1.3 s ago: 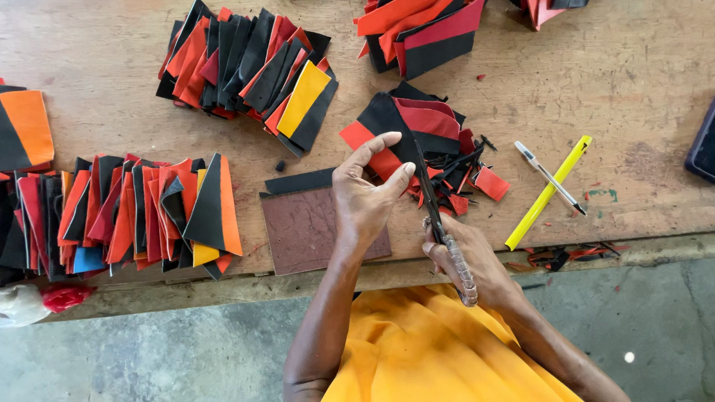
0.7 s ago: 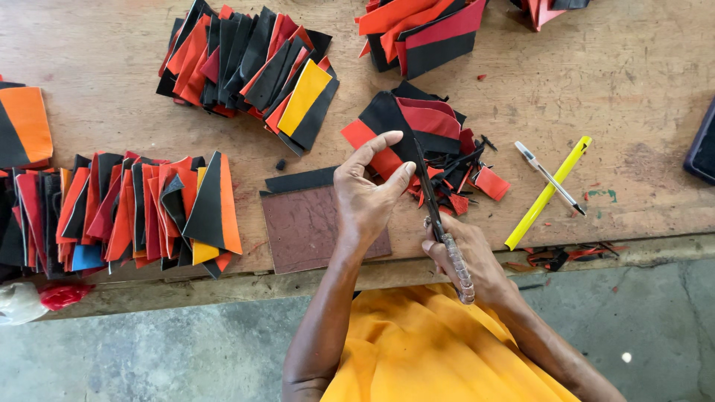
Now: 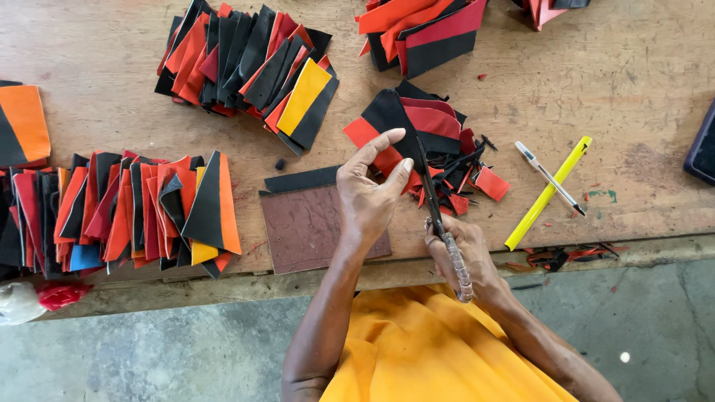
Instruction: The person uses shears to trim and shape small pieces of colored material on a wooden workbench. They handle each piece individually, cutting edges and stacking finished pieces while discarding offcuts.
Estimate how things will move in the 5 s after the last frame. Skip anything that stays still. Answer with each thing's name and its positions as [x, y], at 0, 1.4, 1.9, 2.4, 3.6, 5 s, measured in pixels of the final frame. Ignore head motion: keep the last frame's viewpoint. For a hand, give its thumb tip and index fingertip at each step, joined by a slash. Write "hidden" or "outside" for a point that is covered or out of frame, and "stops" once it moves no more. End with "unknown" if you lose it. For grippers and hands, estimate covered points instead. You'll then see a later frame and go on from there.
black shears with wrapped handles: [435, 213] [440, 221] [437, 221] [440, 220] [437, 226] [440, 228]
orange-red and black leather piece: [383, 132] [393, 145] [392, 147] [402, 164] [403, 177] [408, 192]
left hand: [410, 163]/[400, 133] [420, 180]/[411, 148] [419, 183]/[410, 149] [420, 181]/[405, 137] [415, 181]/[400, 130] [405, 146]/[411, 147]
right hand: [431, 239]/[430, 243] [433, 239]/[430, 243] [431, 240]/[426, 246] [430, 236]/[428, 239] [433, 250]/[428, 252] [424, 254]/[431, 251]

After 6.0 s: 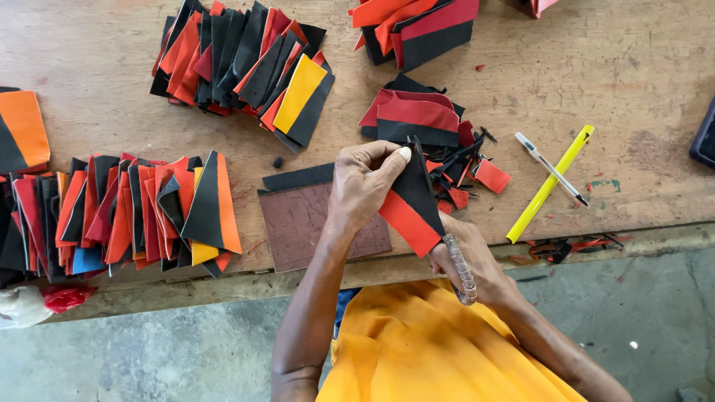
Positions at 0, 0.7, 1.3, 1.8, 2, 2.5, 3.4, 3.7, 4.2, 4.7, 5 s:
black shears with wrapped handles: [442, 226] [443, 219] [456, 204] [448, 216] [446, 218] [440, 226] [445, 216] [443, 217] [427, 218] [423, 208] [423, 208]
orange-red and black leather piece: [413, 201] [417, 212] [433, 177] [368, 157] [372, 155] [370, 160] [356, 126] [354, 126] [352, 132] stops
left hand: [406, 151]/[411, 157] [414, 164]/[421, 166] [404, 174]/[400, 158] [399, 169]/[387, 149] [409, 180]/[388, 146] [408, 171]/[381, 142] [383, 160]/[372, 128] [389, 160]/[375, 130] [396, 160]/[378, 129] stops
right hand: [428, 250]/[428, 240] [431, 239]/[430, 240] [442, 218]/[446, 236] [435, 238]/[436, 242] [436, 241]/[435, 245] [432, 247]/[436, 247] [437, 240]/[435, 243] [436, 243]/[434, 246] [423, 245]/[424, 247] [413, 229]/[419, 232] [413, 230]/[418, 232]

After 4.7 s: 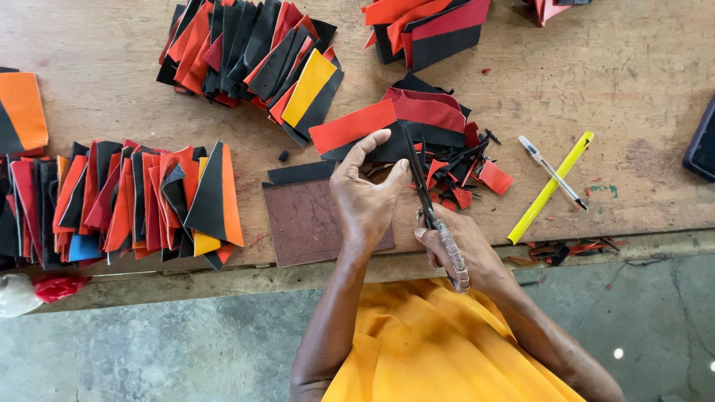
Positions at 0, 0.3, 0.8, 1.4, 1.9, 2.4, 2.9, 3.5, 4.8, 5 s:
orange-red and black leather piece: [359, 132] [359, 131] [359, 132] [361, 133] [363, 132] [361, 132] [360, 132] [362, 132] [380, 150] [388, 152]
left hand: [406, 162]/[387, 132] [407, 163]/[389, 133] [407, 161]/[390, 132] [405, 160]/[389, 133] [403, 158]/[389, 131] [405, 161]/[388, 132] [404, 160]/[388, 132] [402, 159]/[388, 133] [419, 178]/[406, 148] [425, 184]/[413, 153]

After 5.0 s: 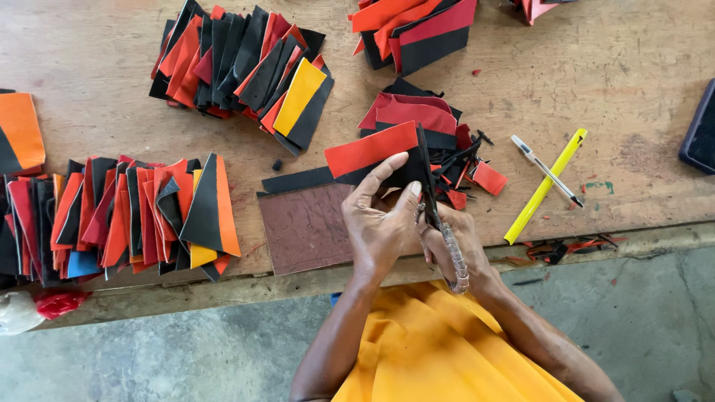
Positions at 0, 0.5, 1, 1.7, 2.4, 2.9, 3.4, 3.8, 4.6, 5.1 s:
black shears with wrapped handles: [433, 209] [440, 208] [457, 203] [463, 201] [477, 210] [477, 210] [454, 271] [438, 272] stops
orange-red and black leather piece: [378, 157] [384, 174] [399, 187] [311, 96] [301, 122] stops
crimson and black leather piece: [422, 121] [422, 121] [422, 121] [422, 121] [438, 114] [426, 115] [373, 190] [382, 215] [383, 225] [383, 224]
left hand: [416, 187]/[403, 157] [409, 192]/[405, 175] [395, 215]/[341, 145] [315, 121]/[300, 61] [410, 145]/[422, 121] [408, 117]/[410, 109] [388, 201]/[386, 189] [393, 214]/[395, 210] [400, 224]/[398, 222] [404, 224]/[403, 221]
right hand: [423, 226]/[422, 231] [431, 225]/[430, 241] [444, 217]/[437, 227] [450, 221]/[441, 230] [457, 226]/[456, 241] [457, 221]/[454, 237] [448, 299]/[453, 303] [435, 297]/[438, 296] [429, 292]/[437, 285] [433, 294]/[438, 294]

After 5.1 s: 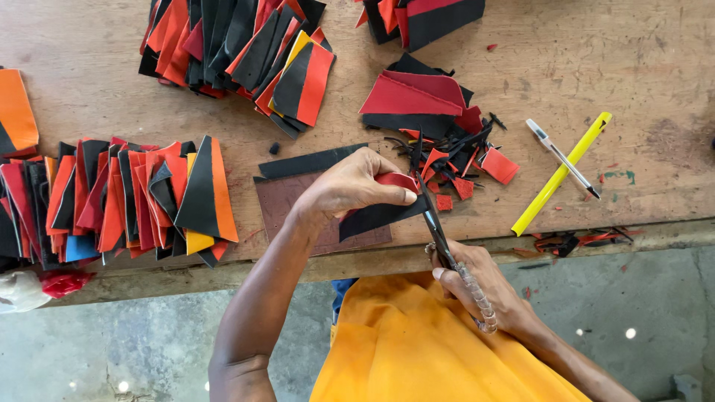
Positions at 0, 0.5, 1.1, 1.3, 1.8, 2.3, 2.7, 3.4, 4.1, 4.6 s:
black shears with wrapped handles: [442, 248] [444, 246] [447, 251] [446, 251] [448, 245] [466, 228] [455, 234] [437, 237] [436, 228] [435, 226]
crimson and black leather piece: [384, 209] [386, 208] [392, 221] [392, 222] [394, 223] [407, 173] [354, 150] [373, 147] [371, 141] [372, 140]
left hand: [412, 200]/[412, 196] [415, 199]/[411, 199] [419, 212]/[422, 215] [420, 212]/[424, 215] [421, 216]/[424, 216] [376, 162]/[371, 152] [380, 166]/[371, 148] [403, 180]/[384, 134] [404, 179]/[382, 131] [404, 179]/[381, 127]
right hand: [439, 273]/[445, 272] [440, 267]/[441, 273] [442, 276]/[451, 268] [446, 275]/[449, 269] [443, 262]/[443, 266] [453, 249]/[449, 255] [443, 252]/[447, 256] [429, 260]/[437, 258] [429, 253]/[436, 251] [429, 251]/[435, 251]

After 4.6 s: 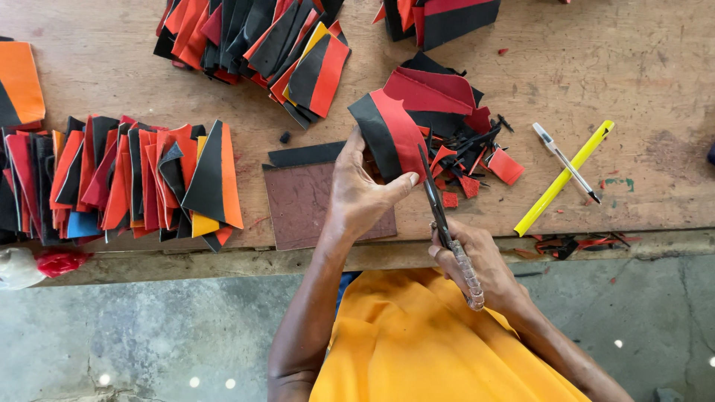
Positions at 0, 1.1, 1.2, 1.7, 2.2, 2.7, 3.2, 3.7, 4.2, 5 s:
black shears with wrapped handles: [441, 226] [445, 229] [445, 229] [446, 223] [447, 223] [447, 225] [448, 217] [449, 215] [446, 219] [453, 218]
crimson and black leather piece: [390, 135] [397, 134] [397, 134] [409, 133] [411, 136] [410, 139] [416, 149] [418, 147] [414, 155] [425, 169]
left hand: [417, 176]/[396, 124] [419, 165]/[400, 120] [422, 164]/[402, 120] [426, 175]/[416, 134] [429, 178]/[419, 132] [431, 179]/[419, 135] [432, 185]/[418, 140] [438, 181]/[422, 132] [431, 169]/[413, 123] [442, 184]/[426, 135]
right hand: [435, 251]/[440, 250] [438, 244]/[441, 248] [439, 244]/[441, 249] [436, 245]/[442, 248] [440, 239]/[438, 243] [437, 238]/[434, 244] [437, 236]/[440, 238] [439, 230]/[438, 237] [442, 239]/[438, 243] [440, 221]/[441, 231]

